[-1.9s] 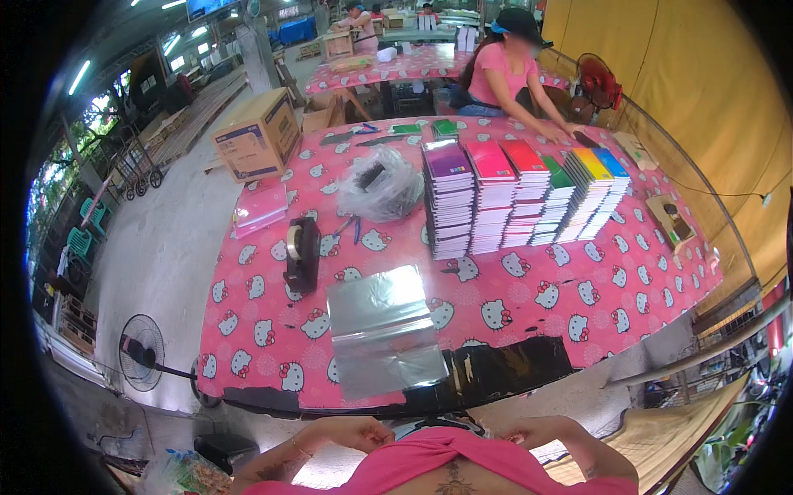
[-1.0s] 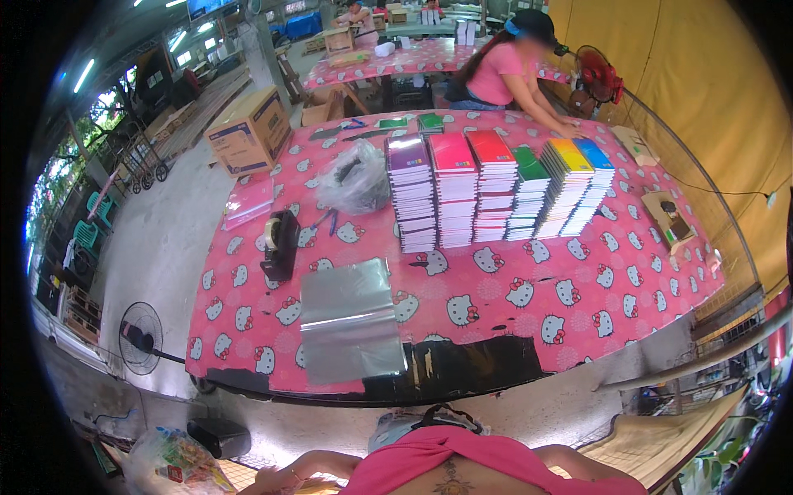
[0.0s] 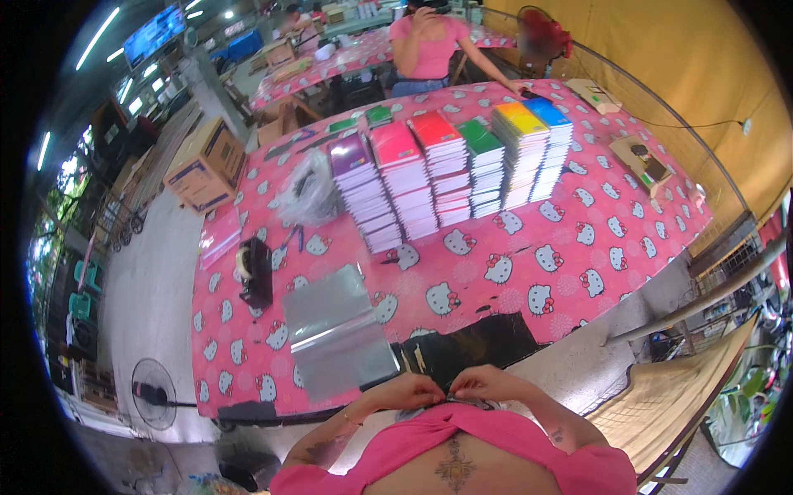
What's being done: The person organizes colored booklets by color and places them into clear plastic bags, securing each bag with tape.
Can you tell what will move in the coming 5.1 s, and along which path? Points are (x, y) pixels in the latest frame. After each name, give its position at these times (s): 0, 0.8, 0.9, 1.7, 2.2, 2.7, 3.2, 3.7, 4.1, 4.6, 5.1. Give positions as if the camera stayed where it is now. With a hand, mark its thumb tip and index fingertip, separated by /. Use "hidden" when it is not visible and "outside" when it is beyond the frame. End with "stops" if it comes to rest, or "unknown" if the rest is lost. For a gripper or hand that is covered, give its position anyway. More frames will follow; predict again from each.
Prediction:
blue spiral booklet: (546, 113) (577, 126) (585, 175) (576, 278) (576, 278) (576, 278) (576, 278) hidden hidden hidden hidden
yellow spiral booklet: (519, 118) (540, 128) (539, 151) (543, 299) (543, 299) (543, 299) (543, 299) (543, 299) (543, 299) hidden hidden
green spiral booklet: (480, 136) (480, 136) (480, 136) (471, 138) (528, 279) hidden hidden hidden hidden hidden hidden
red spiral booklet: (434, 129) (434, 129) (434, 129) (435, 129) (537, 246) (548, 277) (548, 277) hidden hidden hidden hidden
red spiral booklet: hidden hidden hidden hidden (433, 129) (433, 129) (497, 205) (526, 284) hidden hidden hidden
pink spiral booklet: (394, 144) (394, 144) (394, 144) (394, 144) (394, 144) (394, 144) (414, 165) (540, 282) (540, 282) hidden hidden
blue spiral booklet: hidden hidden (542, 113) (542, 113) (542, 113) (542, 113) (542, 113) (542, 113) (567, 198) (557, 274) (575, 257)
yellow spiral booklet: hidden hidden (514, 121) (514, 121) (514, 121) (514, 121) (514, 121) (514, 121) (546, 115) (539, 288) (539, 288)
left hand: (436, 398)/(444, 390) (517, 143)/(518, 131) (513, 181)/(515, 167) (431, 155)/(434, 135) (516, 265)/(519, 241) (440, 181)/(434, 151) (403, 180)/(398, 148) (545, 237)/(548, 214) (537, 142)/(537, 130) (493, 212)/(487, 197) (350, 180)/(348, 161)
right hand: (458, 395)/(453, 386) (581, 142)/(577, 131) (588, 188)/(585, 177) (483, 166)/(471, 149) (529, 293)/(523, 284) (484, 193)/(480, 169) (516, 242)/(499, 223) (562, 159)/(562, 135) (564, 237)/(562, 223) (551, 283)/(550, 271) (540, 249)/(545, 227)

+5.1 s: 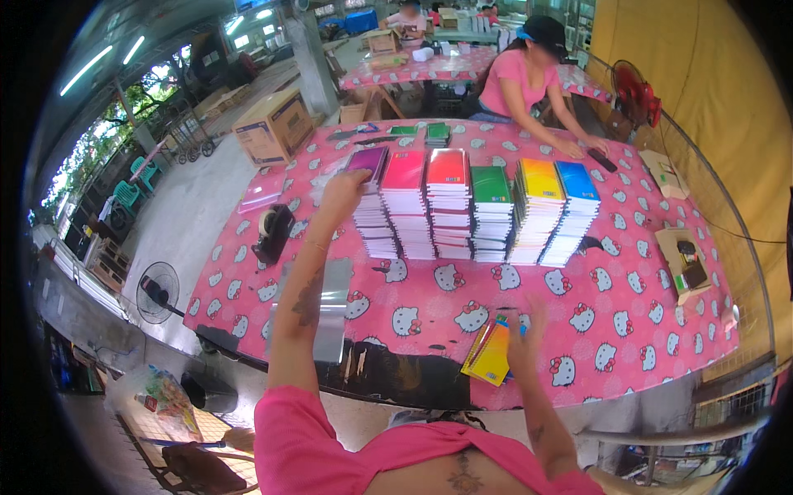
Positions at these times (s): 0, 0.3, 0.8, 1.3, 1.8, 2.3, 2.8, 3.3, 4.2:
purple spiral booklet: (365, 166) (352, 184) (367, 246) (492, 348) (481, 355) hidden hidden hidden hidden
pink spiral booklet: (404, 170) (412, 168) (514, 266) (514, 351) hidden hidden hidden hidden hidden
stack of colored booklets: hidden hidden hidden (499, 351) (472, 365) (410, 355) (412, 357) (423, 363) (293, 322)
left hand: (363, 187)/(368, 169) (326, 194)/(329, 187) (338, 254)/(345, 237) (489, 346)/(484, 321) (441, 386)/(438, 351) (405, 376)/(400, 340) (411, 376)/(402, 337) (419, 389)/(422, 338) (284, 309)/(289, 315)
right hand: (511, 317)/(525, 298) (421, 196)/(419, 172) (528, 299)/(524, 279) (519, 348)/(521, 345) (484, 354)/(478, 351) (413, 380)/(439, 332) (396, 375)/(427, 340) (406, 371)/(425, 346) (339, 332)/(350, 290)

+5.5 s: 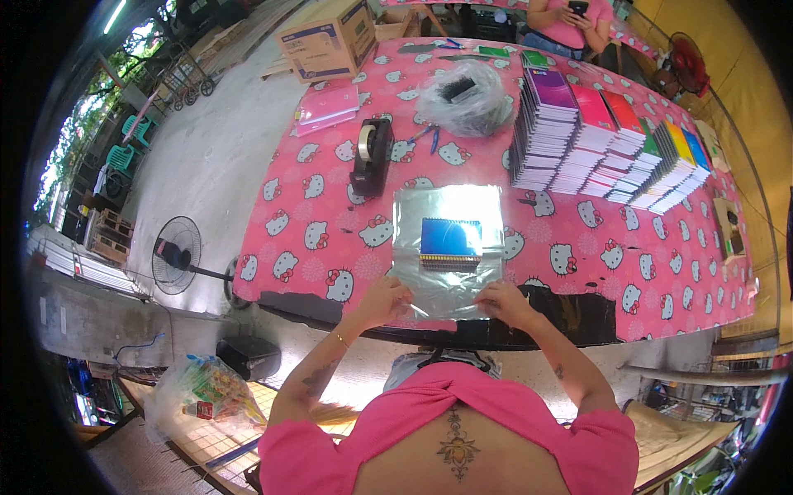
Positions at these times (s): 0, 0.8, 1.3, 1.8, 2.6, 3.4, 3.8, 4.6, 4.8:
left hand: (406, 299)/(406, 293) (401, 228)/(400, 231) (443, 201)/(440, 197) (444, 200)/(444, 188) (450, 250)/(451, 241) (448, 256)/(452, 235) (356, 190)/(350, 185) (363, 199)/(358, 203) (435, 229)/(433, 236)
right hand: (481, 309)/(477, 299) (449, 275)/(453, 250) (440, 283)/(442, 254) (444, 282)/(444, 254) (440, 282)/(438, 254) (461, 267)/(458, 243) (463, 269)/(460, 249) stops

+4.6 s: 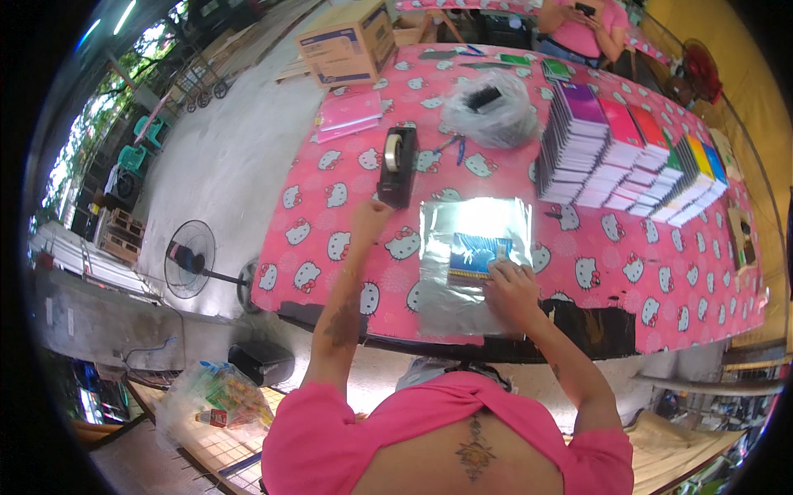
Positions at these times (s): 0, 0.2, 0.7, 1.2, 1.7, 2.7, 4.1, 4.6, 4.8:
stack of colored booklets: (480, 260) (478, 258) (477, 257) (481, 255) (475, 244) (471, 259) (477, 259) stops
left hand: (389, 210)/(383, 213) (464, 243)/(462, 249) (472, 262)/(449, 262) (457, 257)/(457, 235) (464, 265)/(456, 226) (397, 204)/(392, 202) (471, 233)/(469, 209) (471, 227)/(478, 222) (468, 230)/(474, 229)
right hand: (494, 283)/(492, 266) (492, 284)/(491, 266) (484, 281)/(488, 261) (505, 226)/(494, 229) (483, 265)/(488, 225) (463, 260)/(466, 233) (491, 216)/(493, 205) (479, 264)/(481, 244) (485, 251)/(490, 238)

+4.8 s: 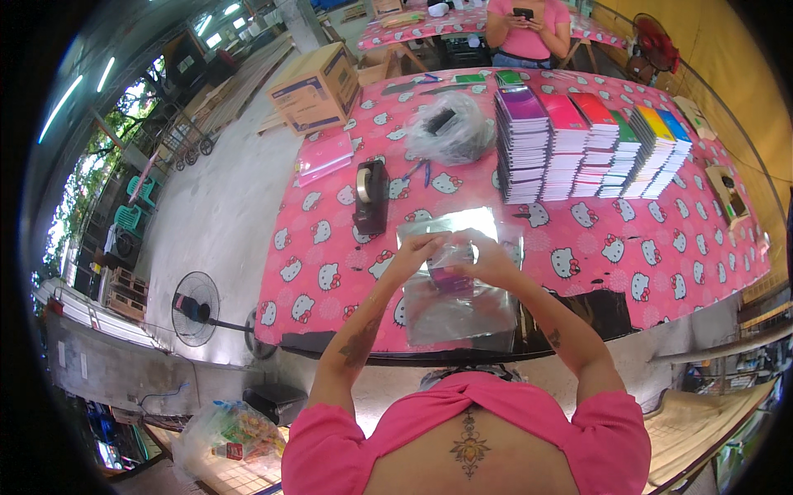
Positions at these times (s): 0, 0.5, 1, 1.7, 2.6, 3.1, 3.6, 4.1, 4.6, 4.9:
stack of colored booklets: (451, 269) (455, 272) (456, 264) (452, 266) (446, 267) (458, 284) (457, 282) (447, 286) (451, 294) (439, 286)
clear plastic bag: (454, 271) (456, 273) (457, 268) (453, 269) (448, 271) (458, 281) (457, 280) (444, 282) (446, 289) (437, 283)
left hand: (439, 241)/(447, 241) (444, 274)/(451, 250) (449, 241)/(442, 225) (365, 207)/(365, 209) (445, 239)/(443, 247) (469, 275)/(454, 239) (455, 297)/(434, 259) (367, 215)/(365, 215) (359, 226)/(357, 227) (436, 272)/(444, 264)
right hand: (453, 256)/(457, 244) (459, 271)/(455, 253) (458, 249)/(463, 224) (463, 250)/(469, 230) (452, 250)/(463, 229) (472, 291)/(466, 286) (461, 304)/(467, 266) (432, 291)/(431, 270) (434, 292)/(438, 280) (435, 288)/(440, 274)

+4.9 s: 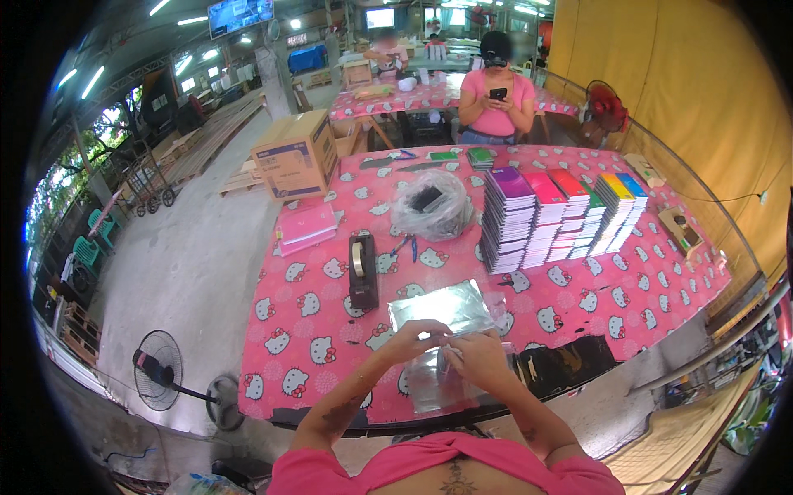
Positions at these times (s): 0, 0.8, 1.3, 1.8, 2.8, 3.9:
stack of colored booklets: (449, 353) (457, 355) (459, 356) (460, 355) (459, 355) (470, 351)
clear plastic bag: (446, 350) (456, 352) (459, 351) (460, 351) (458, 350) (468, 346)
left hand: (445, 341)/(451, 332) (462, 343)/(469, 336) (462, 338)/(459, 307) (464, 352)/(462, 345) (451, 336)/(451, 326) (462, 341)/(454, 342)
right hand: (446, 354)/(448, 341) (471, 376)/(459, 353) (470, 377)/(453, 355) (456, 332)/(454, 322) (463, 336)/(456, 325) (466, 346)/(469, 324)

